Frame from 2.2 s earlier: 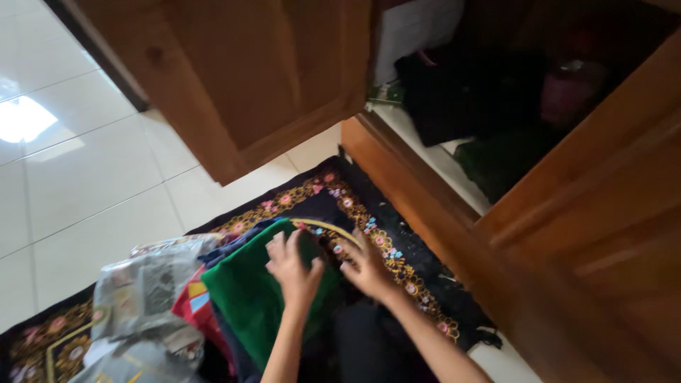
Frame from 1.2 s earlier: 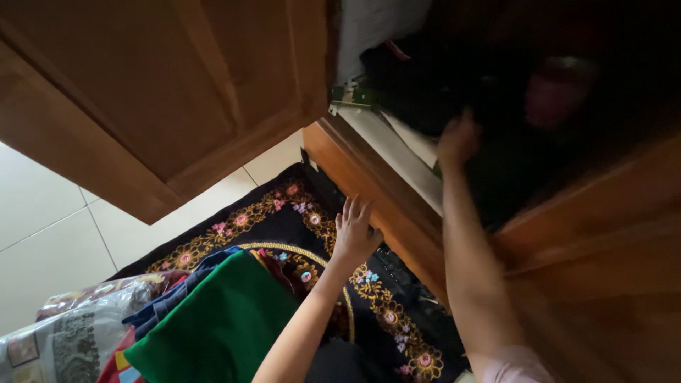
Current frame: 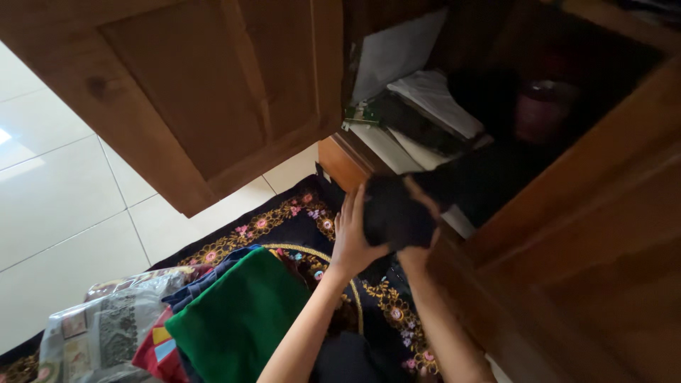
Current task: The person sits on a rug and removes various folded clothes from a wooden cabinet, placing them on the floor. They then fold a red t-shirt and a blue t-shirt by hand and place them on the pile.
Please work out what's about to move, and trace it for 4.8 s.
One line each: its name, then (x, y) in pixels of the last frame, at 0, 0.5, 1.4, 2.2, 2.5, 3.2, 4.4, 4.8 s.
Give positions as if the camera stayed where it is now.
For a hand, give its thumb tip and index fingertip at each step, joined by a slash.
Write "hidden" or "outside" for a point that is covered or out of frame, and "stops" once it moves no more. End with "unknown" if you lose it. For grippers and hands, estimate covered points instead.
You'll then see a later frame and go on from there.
black polo shirt with striped collar: (398, 213) (353, 266) (249, 312) (247, 315) (236, 304) (240, 295) stops
white paper sheet: (396, 53) (396, 53) (396, 53) (396, 53) (396, 53) (388, 63) (389, 33) (389, 39)
left hand: (386, 245)/(359, 186) (322, 271)/(324, 245) (245, 372)/(257, 345) outside/(260, 354) (271, 347)/(264, 313) (356, 209)/(350, 181) (349, 203)/(336, 174) (353, 201)/(342, 174)
right hand: (400, 208)/(410, 191) (376, 273)/(365, 253) (323, 352)/(301, 344) (322, 359)/(304, 346) (339, 285)/(332, 280) (363, 125)/(388, 82) (372, 87)/(380, 56) (392, 110)/(402, 83)

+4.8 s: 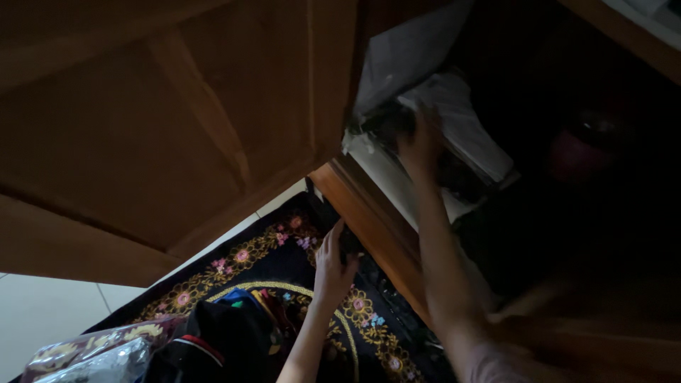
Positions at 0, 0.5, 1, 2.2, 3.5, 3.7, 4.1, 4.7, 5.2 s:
black polo shirt with striped collar: (213, 343) (213, 343) (213, 343) (213, 343) (213, 343) (213, 343) (223, 360) (220, 367) (273, 347)
left hand: (352, 254)/(340, 222) (385, 223)/(391, 186) (394, 214)/(396, 179) (325, 323)/(314, 283) outside outside outside outside (283, 352)/(261, 329)
right hand: (404, 134)/(418, 103) (480, 165)/(487, 160) (448, 182)/(468, 168) (390, 249)/(401, 222) outside/(235, 352) outside/(238, 321) (246, 340)/(262, 307) (256, 347)/(261, 321) (317, 317)/(327, 297)

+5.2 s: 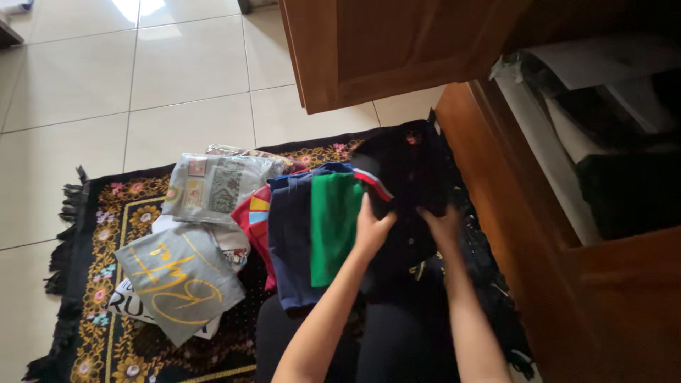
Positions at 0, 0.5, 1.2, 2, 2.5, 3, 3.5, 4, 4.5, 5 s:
black polo shirt with striped collar: (404, 186) (395, 213) (409, 230) (425, 231) stops
green folded shirt: (335, 226) (335, 226) (374, 218) (384, 231) stops
navy folded garment: (292, 236) (292, 236) (292, 236) (292, 236) (309, 239) (369, 223) (454, 183) (446, 200) (437, 203) (437, 203)
blue t-shirt with yellow lettering: (335, 168) (335, 168) (335, 168) (335, 168) (335, 168) (335, 168) (335, 168) (335, 168) (335, 168) (336, 215)
red t-shirt with color wheel print: (255, 218) (255, 218) (255, 218) (255, 218) (255, 218) (270, 223) (271, 220) (267, 220) (274, 220) (285, 224)
left hand: (393, 212)/(380, 189) (360, 221)/(335, 204) (388, 225)/(391, 219) (325, 249)/(312, 230) (300, 257)/(286, 254) (299, 243)/(263, 237) (301, 245)/(263, 244) (307, 246)/(268, 243) (292, 241)/(283, 243) (293, 243)/(299, 237)
right hand: (419, 210)/(430, 201) (410, 222)/(419, 210) (437, 217)/(440, 206) (419, 206)/(435, 183) (304, 318)/(303, 265) (415, 196)/(411, 183) (486, 193)/(469, 169) (425, 261)/(409, 229) (297, 246)/(314, 214) (309, 244)/(328, 207)

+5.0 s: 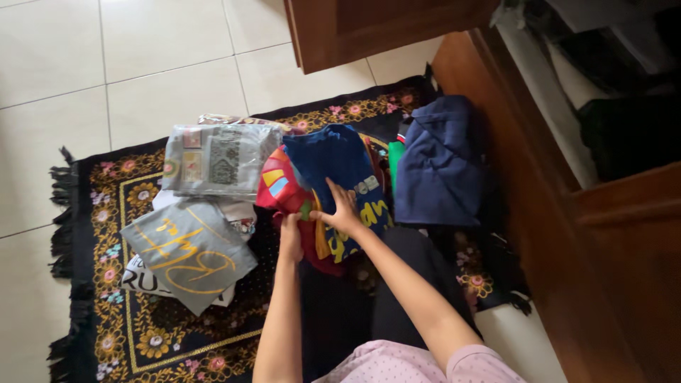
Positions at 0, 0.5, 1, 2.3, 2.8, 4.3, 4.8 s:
blue t-shirt with yellow lettering: (340, 183) (343, 154) (450, 101) (401, 158) stops
yellow folded shirt: (321, 236) (348, 199) (425, 158) (400, 206) stops
red t-shirt with color wheel print: (285, 197) (302, 202) (299, 194) (298, 189) (284, 198) stops
shirt stack with grey gold-lettered top: (189, 251) (189, 251) (189, 251) (189, 251) (167, 246) (125, 255) (125, 255)
plastic-wrapped clothes packs: (220, 159) (220, 159) (220, 159) (220, 159) (220, 159) (174, 160) (149, 166)
left hand: (296, 215)/(301, 209) (295, 208)/(299, 204) (313, 208)/(274, 207) (258, 247)/(269, 241) (189, 258)/(197, 247) (278, 256)/(247, 244) (275, 259)/(245, 244)
right hand: (313, 215)/(329, 177) (352, 184)/(349, 159) (449, 133)/(449, 124) (299, 202)/(295, 192) (242, 222)/(247, 217) (221, 153)/(238, 132) (204, 156)/(222, 126)

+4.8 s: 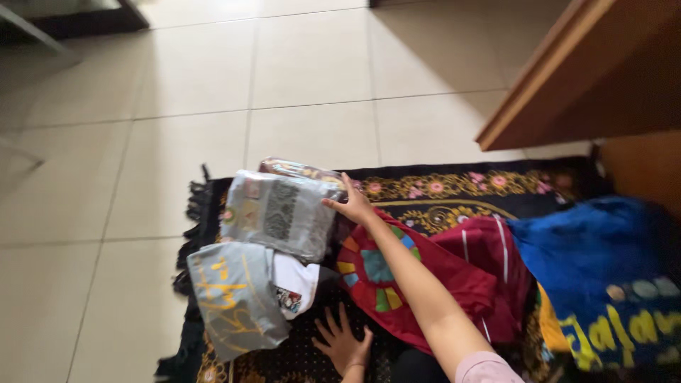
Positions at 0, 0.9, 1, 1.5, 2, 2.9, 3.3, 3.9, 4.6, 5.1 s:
red t-shirt with color wheel print: (399, 279) (406, 282) (404, 296) (451, 313) (437, 329) outside outside (458, 239) (429, 279) (422, 283)
maroon garment with white piping: (492, 266) (511, 271) (511, 294) (556, 305) (627, 322) (640, 329) stops
left hand: (366, 327)/(339, 302) (354, 315)/(330, 295) (347, 299)/(327, 287) (400, 276)/(403, 271) (438, 324)/(437, 312) (435, 365)/(427, 335) (409, 370)/(405, 351) (407, 248)/(419, 232) (406, 351)/(406, 322) (435, 340)/(418, 306)
right hand: (325, 203)/(346, 173) (459, 277)/(466, 248) (459, 290)/(470, 265) (563, 290)/(576, 273) outside (480, 363)/(471, 339) (513, 367)/(500, 349) (532, 252)/(526, 242) (471, 347)/(464, 331) (435, 321)/(452, 298)

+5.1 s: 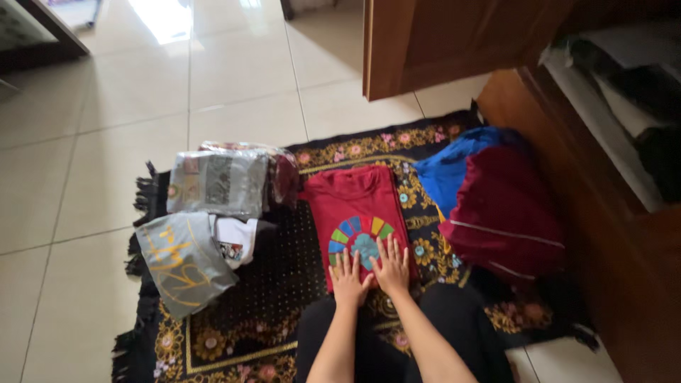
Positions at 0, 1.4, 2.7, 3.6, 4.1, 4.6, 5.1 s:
blue t-shirt with yellow lettering: (447, 168) (447, 168) (447, 168) (447, 168) (447, 168) (503, 201) (393, 276)
maroon garment with white piping: (505, 213) (505, 213) (505, 213) (544, 286) (562, 282) stops
left hand: (374, 274)/(356, 249) (361, 254)/(336, 232) (368, 256)/(342, 231) (363, 264)/(348, 239) (372, 273)/(361, 245) (407, 234)/(408, 231) (356, 235)/(375, 228)
right hand: (369, 255)/(380, 232) (352, 205)/(357, 183) (353, 207)/(359, 184) (535, 275)/(546, 265) (473, 259)/(459, 234) (444, 223)/(440, 211) (417, 235)/(430, 218)

